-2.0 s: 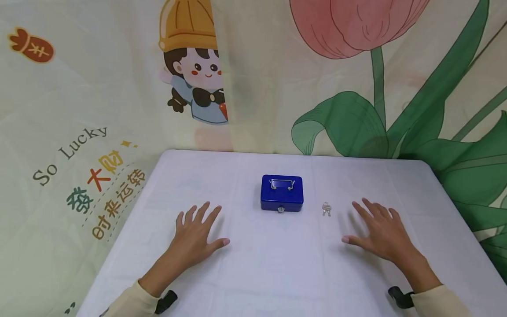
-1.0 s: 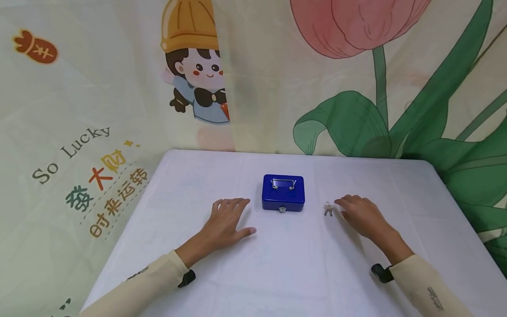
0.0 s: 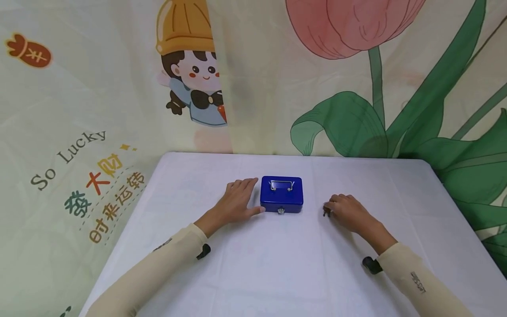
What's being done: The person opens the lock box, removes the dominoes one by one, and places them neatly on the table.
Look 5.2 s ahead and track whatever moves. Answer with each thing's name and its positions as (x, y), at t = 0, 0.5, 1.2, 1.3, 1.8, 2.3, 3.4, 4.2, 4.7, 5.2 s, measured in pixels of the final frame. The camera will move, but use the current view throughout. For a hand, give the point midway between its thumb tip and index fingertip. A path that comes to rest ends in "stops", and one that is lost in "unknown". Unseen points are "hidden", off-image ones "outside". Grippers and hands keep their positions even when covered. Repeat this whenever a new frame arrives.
small silver keys on a ring: (326, 210) (326, 212) (325, 218) (325, 218) (325, 218) (324, 217) (327, 220) (327, 220) (325, 220) (314, 227)
right hand: (314, 208) (313, 210) (312, 216) (311, 216) (310, 217) (311, 217) (315, 222) (316, 222) (312, 222) (299, 228)

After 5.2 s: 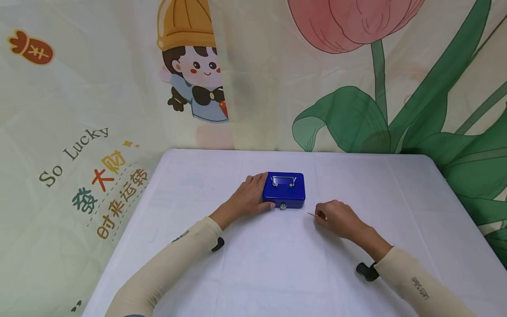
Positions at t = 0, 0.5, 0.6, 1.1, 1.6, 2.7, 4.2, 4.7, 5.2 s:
small silver keys on a ring: (315, 216) (303, 219) (301, 220) (292, 217) (286, 214) (283, 214) stops
right hand: (301, 217) (288, 221) (286, 221) (278, 219) (273, 218) (270, 220) stops

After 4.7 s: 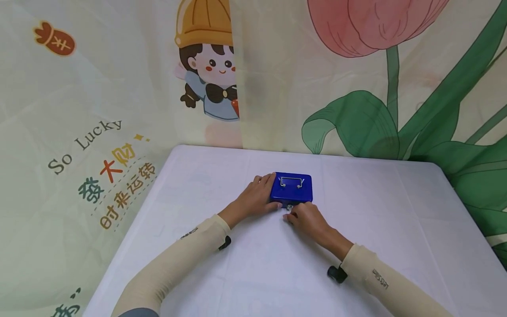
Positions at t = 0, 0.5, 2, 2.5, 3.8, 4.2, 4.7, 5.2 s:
right hand: (272, 217) (274, 216) (274, 213) (275, 213) (278, 214) (280, 214) (281, 216) (284, 212)

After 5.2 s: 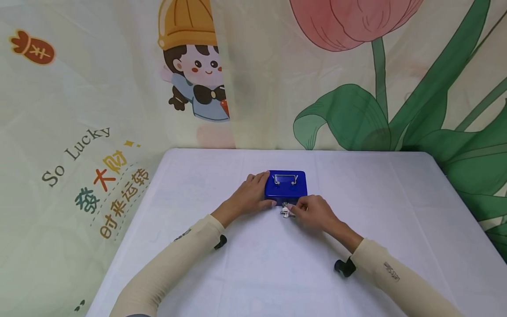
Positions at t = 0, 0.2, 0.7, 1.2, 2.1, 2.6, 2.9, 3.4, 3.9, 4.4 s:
right hand: (279, 210) (283, 202) (286, 190) (286, 190) stops

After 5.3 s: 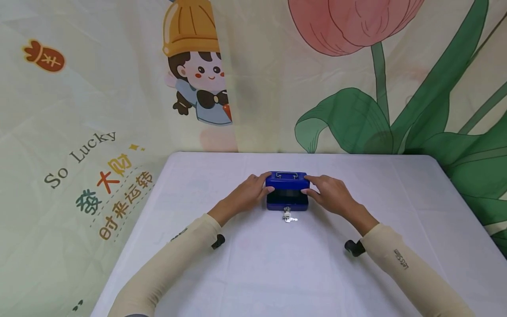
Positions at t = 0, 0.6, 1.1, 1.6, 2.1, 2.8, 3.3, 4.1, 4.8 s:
left hand: (259, 180) (259, 176) (259, 175) (258, 174) (257, 171) (257, 165) stops
right hand: (290, 185) (290, 180) (290, 178) (289, 177) (290, 174) (290, 167) (291, 163) stops

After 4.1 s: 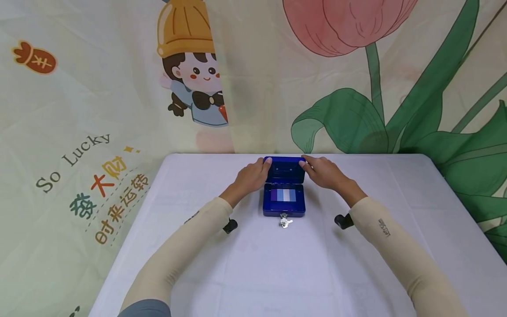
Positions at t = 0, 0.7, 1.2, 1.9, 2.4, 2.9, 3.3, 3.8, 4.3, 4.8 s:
left hand: (254, 160) (255, 163) (254, 166) (253, 181) (259, 192) (260, 196) stops
right hand: (287, 161) (287, 160) (289, 160) (298, 159) (292, 165) (277, 181) (266, 189) (261, 194) (258, 196) (257, 198)

